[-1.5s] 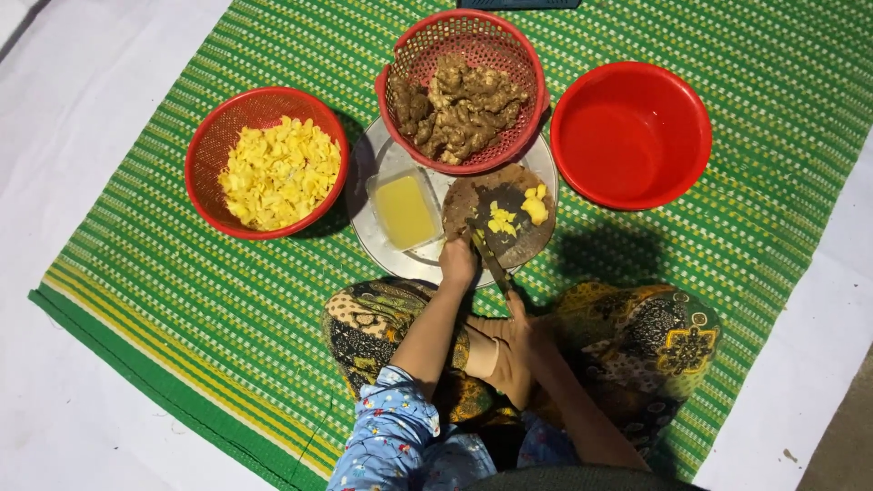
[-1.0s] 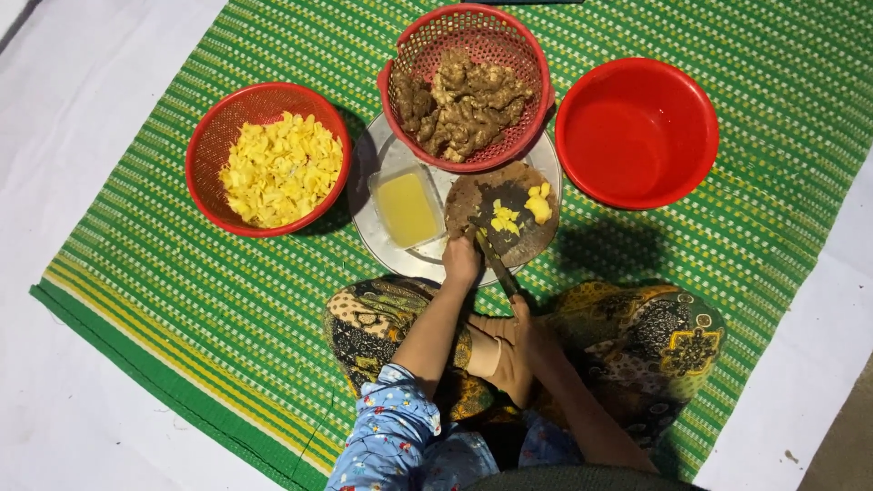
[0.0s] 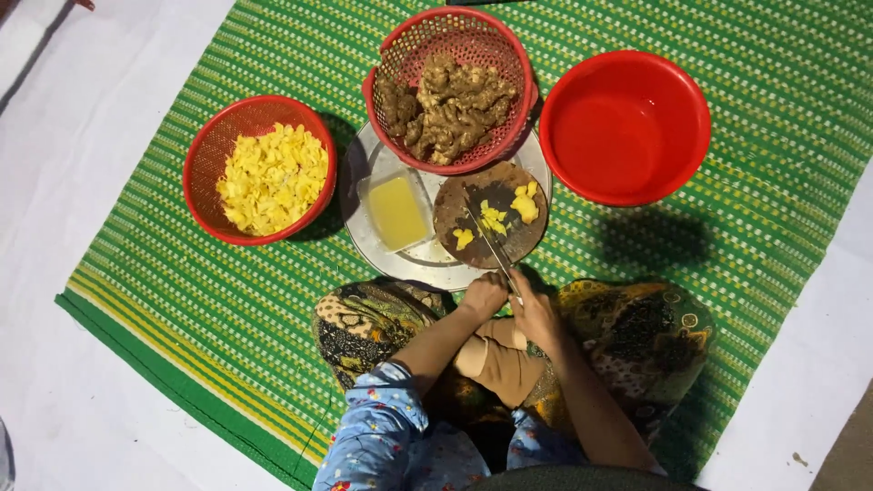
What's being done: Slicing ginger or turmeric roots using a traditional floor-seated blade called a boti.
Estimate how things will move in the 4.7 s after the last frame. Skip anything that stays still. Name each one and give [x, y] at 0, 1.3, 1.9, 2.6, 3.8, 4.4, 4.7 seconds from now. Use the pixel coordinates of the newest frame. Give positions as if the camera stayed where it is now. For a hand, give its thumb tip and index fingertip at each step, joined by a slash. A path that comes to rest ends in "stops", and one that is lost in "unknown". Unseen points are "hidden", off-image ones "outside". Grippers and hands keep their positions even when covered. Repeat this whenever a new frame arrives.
kitchen knife: [496, 254] [513, 251] [519, 251] [513, 253] [500, 265] [493, 263] [500, 254]
small peeled ginger piece: [462, 237] [462, 237] [474, 230] [487, 222] [472, 226] [471, 240] [473, 239]
left hand: [496, 289]/[496, 281] [496, 298]/[499, 293] [483, 249]/[493, 235] [483, 228]/[476, 213] [468, 228]/[463, 206] [468, 246]/[467, 234] [469, 246]/[468, 231]
right hand: [513, 300]/[511, 269] [518, 297]/[520, 269] [517, 294]/[524, 269] [514, 301]/[518, 277] [501, 313]/[503, 288] [506, 312]/[503, 286] [504, 304]/[509, 287]

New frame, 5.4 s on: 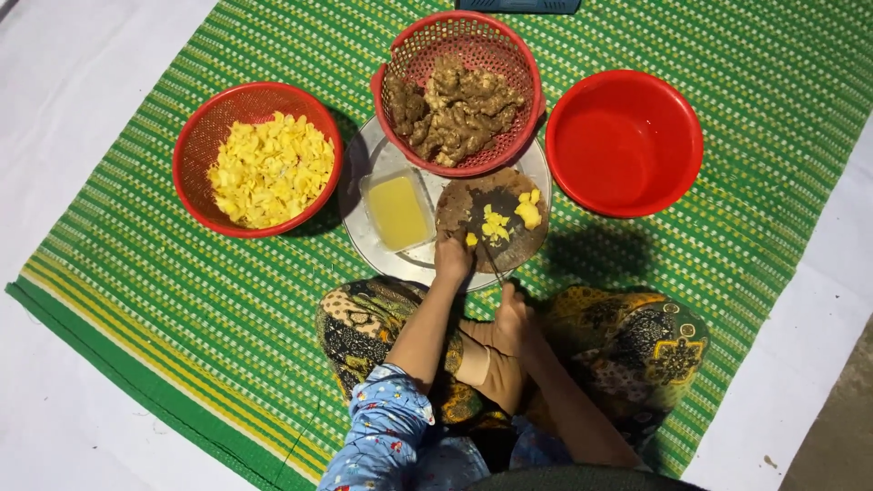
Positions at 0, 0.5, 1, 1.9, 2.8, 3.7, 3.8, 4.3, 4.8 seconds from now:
kitchen knife: [495, 269] [489, 266] [490, 268] [487, 265] [479, 254] [478, 249] [478, 248] stops
right hand: [507, 309]/[508, 288] [506, 306]/[504, 283] [505, 305]/[505, 285] [501, 296]/[501, 277] [493, 295]/[490, 271] [494, 291]/[491, 265] [493, 290]/[490, 263] [493, 286]/[488, 261] [495, 283]/[491, 266]

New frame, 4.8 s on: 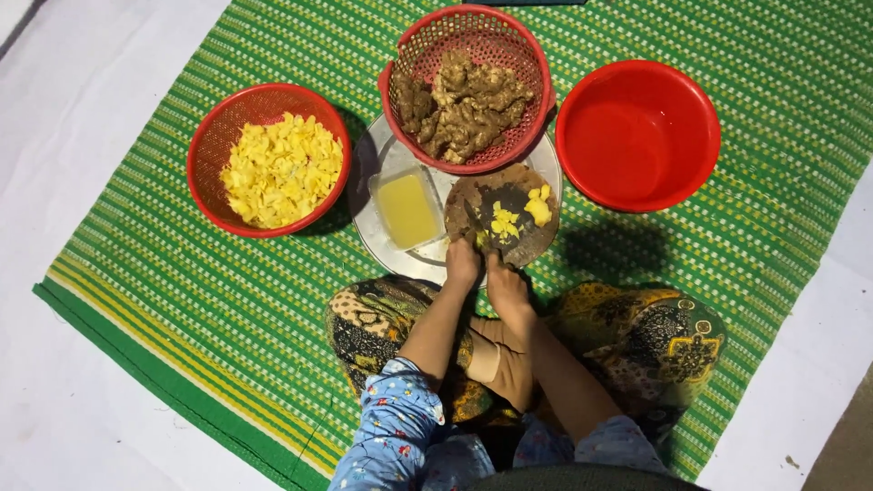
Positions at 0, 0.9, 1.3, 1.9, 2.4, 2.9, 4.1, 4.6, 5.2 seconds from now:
kitchen knife: [482, 236] [489, 247] [491, 258] [491, 259] [485, 251] [480, 242] [482, 241] [486, 240] [490, 259]
right hand: [499, 278]/[495, 261] [505, 285]/[503, 258] [505, 299]/[500, 268] [513, 302]/[504, 270] [507, 294]/[501, 265] [499, 285]/[493, 254] [503, 286]/[496, 255] [506, 284]/[499, 252] [509, 305]/[503, 271]

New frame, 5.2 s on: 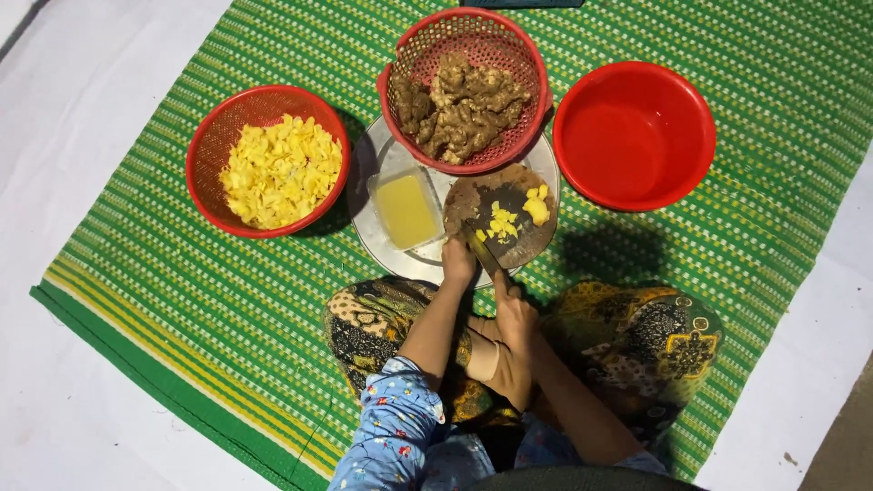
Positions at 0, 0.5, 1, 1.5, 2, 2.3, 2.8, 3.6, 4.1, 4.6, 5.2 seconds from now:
kitchen knife: [487, 259] [488, 258] [485, 254] [483, 249] [483, 247] [479, 244] [480, 242] [481, 238] [496, 230] [501, 224] [506, 228]
small peeled ginger piece: hidden hidden hidden hidden hidden hidden hidden hidden [472, 238] [470, 228] [468, 216]
left hand: [466, 250]/[467, 247] [465, 251]/[468, 247] [465, 251]/[467, 249] [466, 252]/[468, 250] [467, 251]/[469, 248] [467, 252]/[468, 250] [468, 251]/[470, 250] [474, 249]/[474, 241] [475, 250]/[461, 228] [484, 236]/[474, 216] [466, 228]/[458, 209]
right hand: [507, 305]/[500, 271] [508, 302]/[501, 270] [503, 294]/[499, 264] [504, 290]/[498, 261] [504, 288]/[497, 256] [501, 288]/[493, 255] [502, 286]/[495, 255] [503, 284]/[499, 256] [509, 273]/[510, 245] [507, 267]/[509, 244] [514, 273]/[516, 255]

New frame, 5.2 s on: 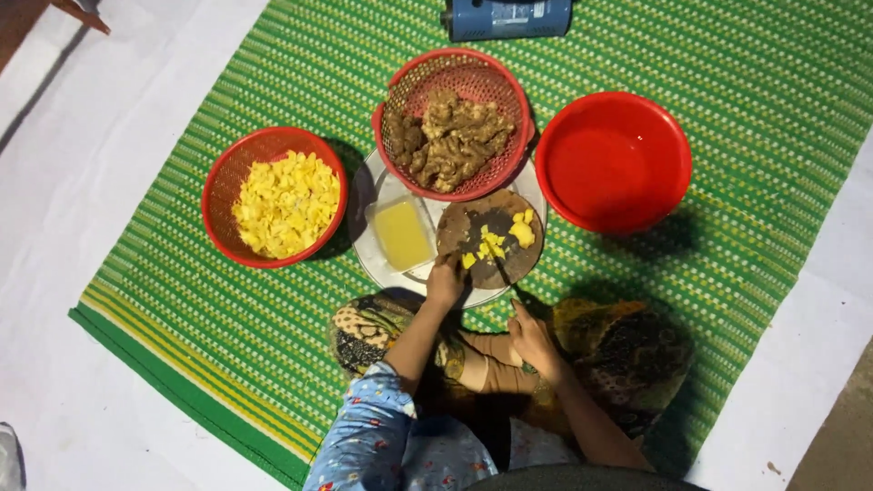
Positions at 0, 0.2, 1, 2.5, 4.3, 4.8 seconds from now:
left hand: [466, 272]/[458, 253] [478, 266]/[468, 244] [481, 268]/[469, 254] [472, 269]/[473, 264] [467, 267]/[471, 250] [467, 266]/[475, 256]

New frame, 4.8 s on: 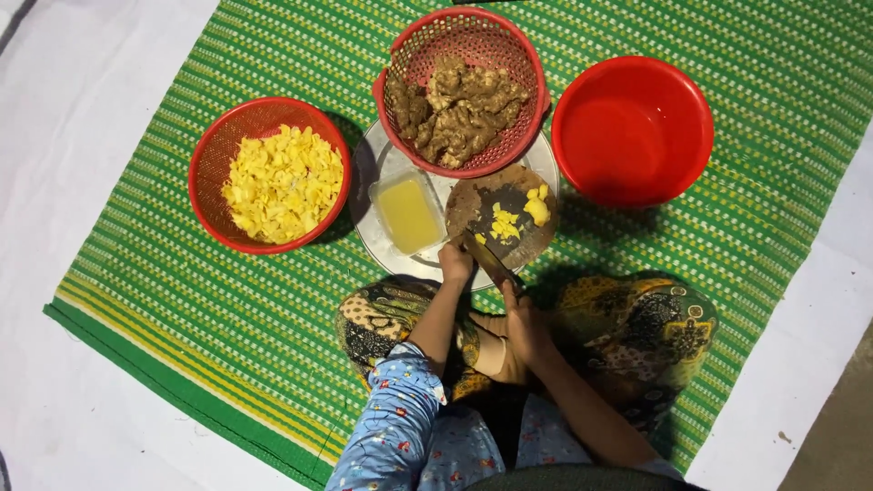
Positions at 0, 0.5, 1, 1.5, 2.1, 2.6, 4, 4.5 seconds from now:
right hand: [515, 315]/[510, 289] [510, 310]/[507, 279] [503, 285]/[502, 280] [516, 319]/[511, 288] [513, 316]/[510, 282] [509, 309]/[513, 284] [492, 299]/[496, 278] [502, 296]/[503, 268]

